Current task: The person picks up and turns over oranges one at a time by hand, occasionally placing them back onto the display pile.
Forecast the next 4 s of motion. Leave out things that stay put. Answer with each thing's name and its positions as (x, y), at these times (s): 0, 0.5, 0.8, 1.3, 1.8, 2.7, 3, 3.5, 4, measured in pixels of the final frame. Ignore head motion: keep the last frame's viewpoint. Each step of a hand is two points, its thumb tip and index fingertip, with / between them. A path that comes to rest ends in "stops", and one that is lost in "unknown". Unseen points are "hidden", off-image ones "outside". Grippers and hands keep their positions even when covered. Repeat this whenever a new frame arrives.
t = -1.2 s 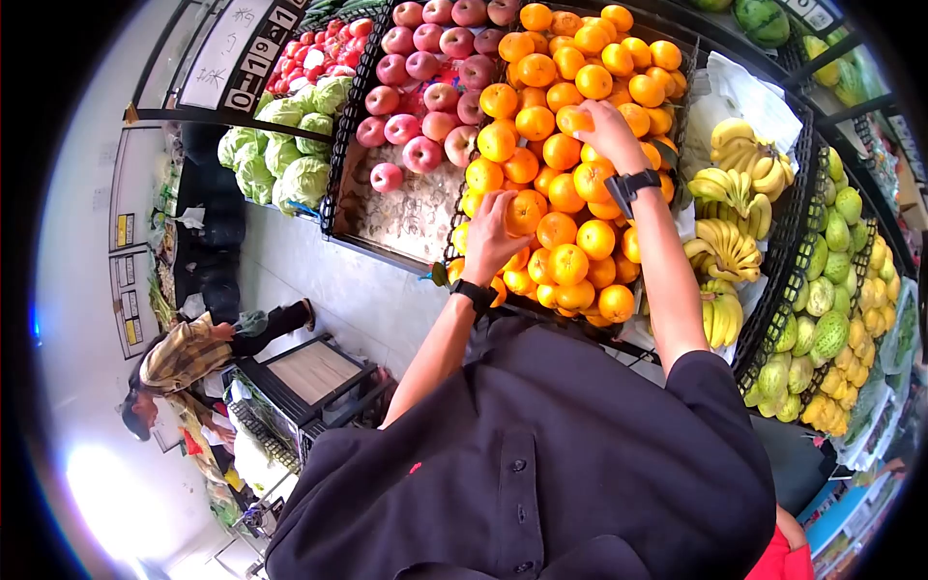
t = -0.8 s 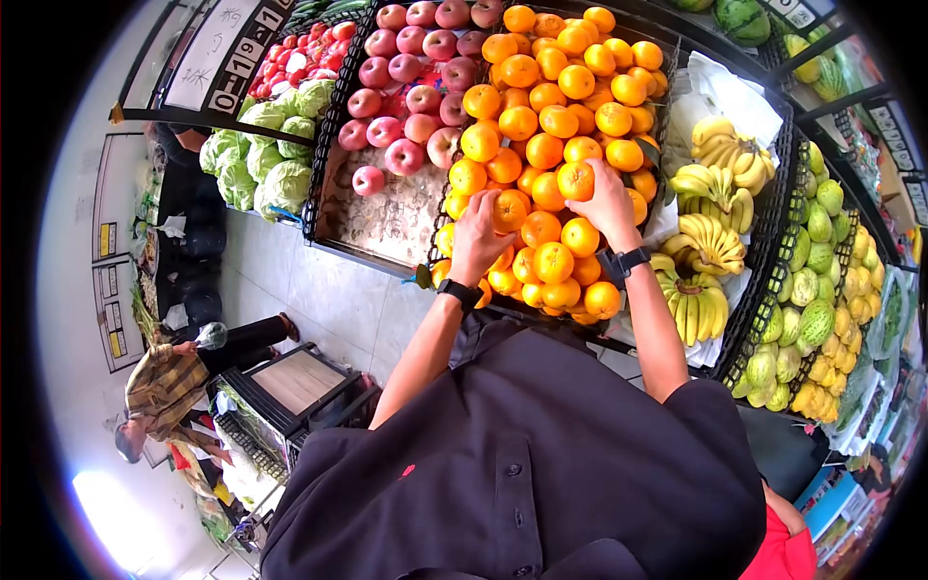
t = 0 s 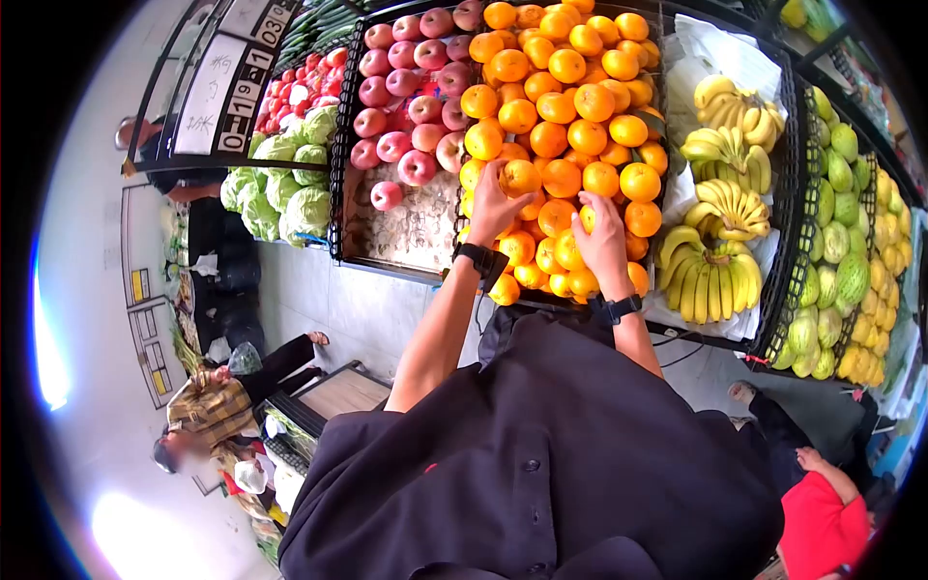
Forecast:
orange: (518, 178) (495, 219) (496, 218) (461, 235) (492, 222) (490, 223) (491, 221) (472, 232) (466, 278)
yellowish orange: (593, 219) (571, 248) (571, 250) (572, 248) (570, 249) (575, 193) (569, 180) (575, 195) (487, 267)
left hand: (535, 192)/(509, 159) (507, 228)/(490, 201) (510, 234)/(485, 200) (474, 246)/(446, 220) (502, 238)/(485, 203) (498, 239)/(484, 207) (497, 240)/(482, 206) (488, 243)/(463, 205) (446, 268)/(449, 256)
right hand: (575, 213)/(583, 195) (571, 245)/(572, 227) (571, 269)/(569, 233) (569, 269)/(567, 232) (568, 269)/(567, 233) (564, 214)/(580, 181) (570, 200)/(577, 174) (563, 218)/(573, 185) (473, 284)/(474, 253)

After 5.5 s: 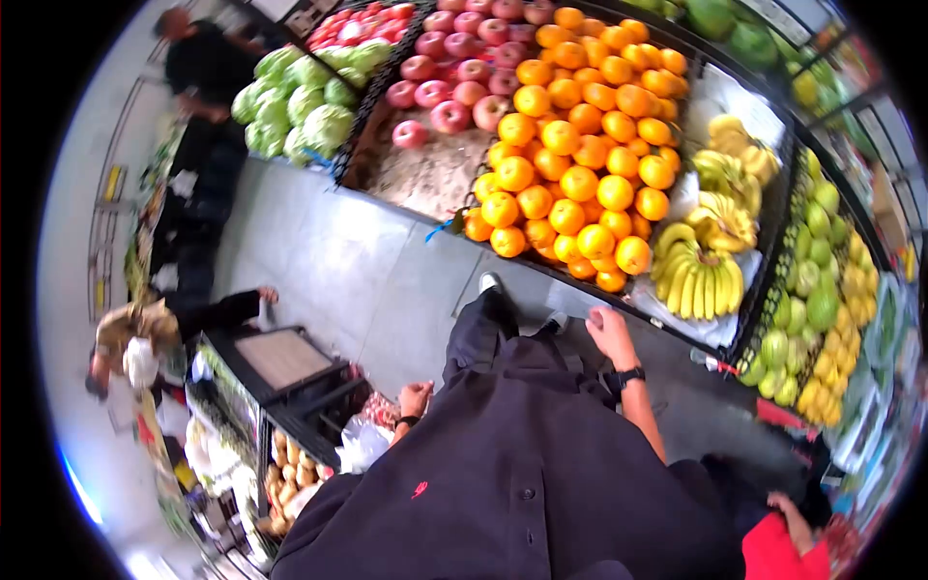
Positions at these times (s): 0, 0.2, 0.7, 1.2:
left hand: (431, 381)/(429, 391) (437, 420)/(433, 430) (415, 376)/(413, 377) (419, 421)/(424, 423)
right hand: (586, 321)/(592, 312) (582, 347)/(587, 338) (601, 343)/(602, 341) (572, 386)/(580, 383)

